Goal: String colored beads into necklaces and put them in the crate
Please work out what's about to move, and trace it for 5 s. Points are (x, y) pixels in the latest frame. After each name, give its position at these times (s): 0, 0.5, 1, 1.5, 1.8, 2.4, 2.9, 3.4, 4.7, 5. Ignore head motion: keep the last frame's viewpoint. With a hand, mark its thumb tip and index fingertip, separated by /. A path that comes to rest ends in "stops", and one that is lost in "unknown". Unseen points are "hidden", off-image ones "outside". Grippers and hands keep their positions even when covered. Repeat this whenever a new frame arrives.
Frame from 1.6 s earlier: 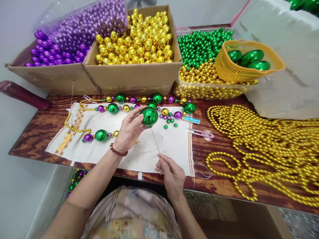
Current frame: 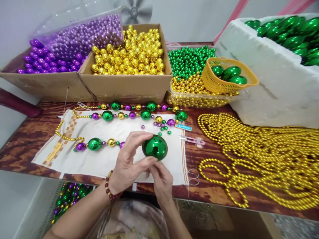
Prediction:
large green bead: (155, 147) (148, 140) (145, 136) (148, 141) (149, 143) (145, 140) (143, 135) (149, 142) (148, 143) (149, 140)
long threaded needle: (153, 158) (150, 157) (149, 155) (151, 157) (150, 158) (149, 158) (143, 154) (151, 157) hidden (149, 156)
left hand: (154, 158)/(152, 136) (144, 141)/(143, 129) (142, 136)/(141, 126) (148, 148)/(142, 131) (154, 153)/(148, 132) (152, 146)/(142, 130) (148, 138)/(141, 127) (146, 146)/(146, 130) (156, 154)/(147, 131) (147, 145)/(147, 129)
right hand: (151, 163)/(147, 163) (151, 167)/(146, 167) (152, 165)/(147, 166) (153, 165)/(149, 166) (149, 164)/(144, 164) (150, 164)/(145, 164) (145, 163)/(140, 164) (152, 163)/(147, 164) (149, 164)/(144, 163) (150, 162)/(144, 162)

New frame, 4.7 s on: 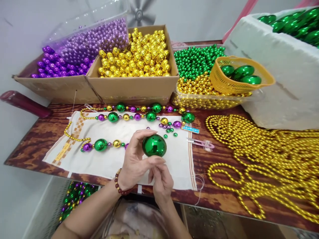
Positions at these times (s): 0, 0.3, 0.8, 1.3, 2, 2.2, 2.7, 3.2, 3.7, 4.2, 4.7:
large green bead: (155, 146) (155, 143) (151, 139) (153, 143) (153, 145) (152, 144) (151, 145) (151, 148) (149, 144) (145, 137) (148, 144)
long threaded needle: hidden (155, 158) (152, 157) (153, 158) (151, 163) (149, 162) (150, 163) (150, 162) (150, 161) (147, 158) (151, 163)
left hand: (163, 158)/(153, 134) (153, 148)/(153, 131) (149, 140)/(147, 129) (151, 147)/(149, 131) (156, 151)/(150, 135) (154, 149)/(148, 134) (154, 149)/(148, 134) (151, 156)/(147, 136) (146, 147)/(145, 132) (142, 137)/(141, 127) (148, 147)/(145, 131)
right hand: (155, 167)/(149, 166) (155, 165)/(150, 165) (152, 168)/(147, 166) (154, 167)/(148, 165) (151, 171)/(146, 169) (149, 171)/(143, 169) (149, 172)/(143, 170) (150, 170)/(145, 167) (150, 171)/(144, 169) (148, 172)/(143, 169) (151, 174)/(146, 170)

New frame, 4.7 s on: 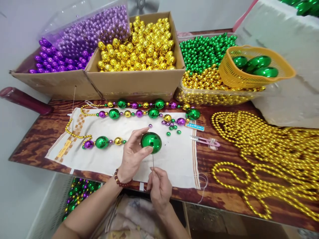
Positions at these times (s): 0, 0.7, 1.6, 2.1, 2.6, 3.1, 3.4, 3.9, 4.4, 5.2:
large green bead: (151, 143) (149, 145) (150, 145) (140, 132) (148, 142) (169, 150) (186, 161) (180, 156) (167, 156) (165, 158)
long threaded needle: (153, 161) (152, 164) (149, 160) (147, 157) (150, 158) (169, 139) (184, 147) (177, 141) (163, 143) (159, 145)
left hand: (151, 146)/(147, 129) (155, 154)/(147, 134) (149, 154)/(148, 135) (135, 131)/(134, 123) (147, 144)/(146, 132) (158, 147)/(160, 132) (163, 130)/(167, 129) (162, 123)/(164, 122) (155, 129)/(157, 127) (150, 128)/(154, 128)
right hand: (154, 172)/(148, 168) (152, 171)/(148, 168) (154, 164)/(150, 161) (149, 173)/(146, 174) (151, 165)/(148, 166) (167, 158)/(164, 162) (185, 167)/(182, 168) (181, 167)/(178, 169) (173, 170)/(170, 171) (172, 172)/(170, 173)

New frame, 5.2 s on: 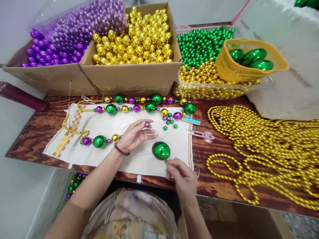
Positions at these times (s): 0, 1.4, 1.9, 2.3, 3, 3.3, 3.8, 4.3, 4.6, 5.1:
large green bead: (161, 151) hidden (149, 153) stops
long threaded needle: (156, 139) (255, 172) hidden hidden (177, 145) (171, 144) (160, 149) (159, 147) (161, 148) (163, 151)
small purple bead: (147, 125) hidden (148, 142) stops
medium gold bead: hidden hidden hidden hidden (164, 116) (162, 127) (153, 123) (153, 123) (157, 126) (163, 135)
left hand: (147, 122)/(151, 121) (157, 145)/(155, 147) (157, 104)/(157, 104) (150, 61)/(157, 57) (162, 111)/(167, 113) (163, 130)/(160, 117) (152, 121)/(152, 117) (151, 120)/(151, 117) (156, 124)/(156, 120) (160, 136)/(160, 128)
right hand: (168, 164)/(166, 165) (278, 163)/(275, 173) unknown

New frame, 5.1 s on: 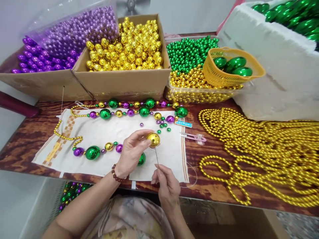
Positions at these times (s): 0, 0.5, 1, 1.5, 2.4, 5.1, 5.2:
long threaded needle: (157, 155) (155, 144) (165, 141) (177, 142) (162, 150) (163, 137) (163, 138)
medium gold bead: (154, 139) (155, 145) (165, 150) (178, 156) (167, 161) (166, 152) (166, 154)
small green bead: hidden hidden hidden hidden (152, 127) (165, 146) (165, 147)
medium purple bead: hidden hidden hidden hidden hidden (115, 95) (131, 112)
left hand: (151, 141)/(152, 132) (153, 145)/(153, 138) (165, 152)/(166, 144) (156, 133)/(160, 133) (151, 127)/(155, 125) (114, 96)/(118, 90) (134, 115)/(134, 106)
right hand: (160, 170)/(153, 166) (157, 164)/(152, 159) (165, 161)/(162, 159) (178, 163)/(176, 165) (173, 169)/(170, 174) (166, 159)/(165, 163) (167, 160)/(165, 163)

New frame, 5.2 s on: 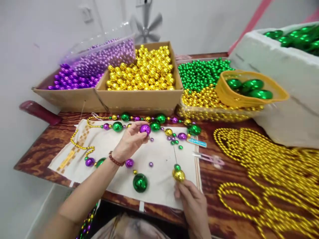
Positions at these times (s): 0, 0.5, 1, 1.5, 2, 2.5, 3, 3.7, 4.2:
long threaded needle: (175, 157) (170, 156) (166, 157) (159, 160) (157, 160) (161, 161) (161, 163) (158, 146) (185, 152)
medium gold bead: (178, 175) (175, 176) (170, 175) (167, 180) (165, 179) (164, 176) (163, 177) (163, 172) (173, 175)
small green bead: (177, 167) (173, 168) (168, 167) (164, 172) (162, 172) (162, 168) (162, 170) (161, 163) (176, 167)
medium purple bead: (145, 129) (161, 149) (157, 149) (152, 142) (151, 141) (158, 150) (160, 153) (159, 152) (183, 159)
left hand: (148, 133)/(147, 124) (157, 149)/(160, 143) (157, 153)/(157, 142) (151, 143)/(150, 135) (148, 139)/(149, 133) (156, 151)/(155, 141) (160, 158)/(158, 145) (158, 154)/(159, 144) (186, 153)/(185, 153)
right hand: (180, 183)/(177, 186) (177, 185)/(173, 189) (172, 184)/(169, 187) (171, 189)/(168, 193) (168, 188)/(166, 193) (166, 184)/(163, 186) (164, 184)/(161, 186) (165, 179)/(162, 183) (185, 179)/(181, 177)

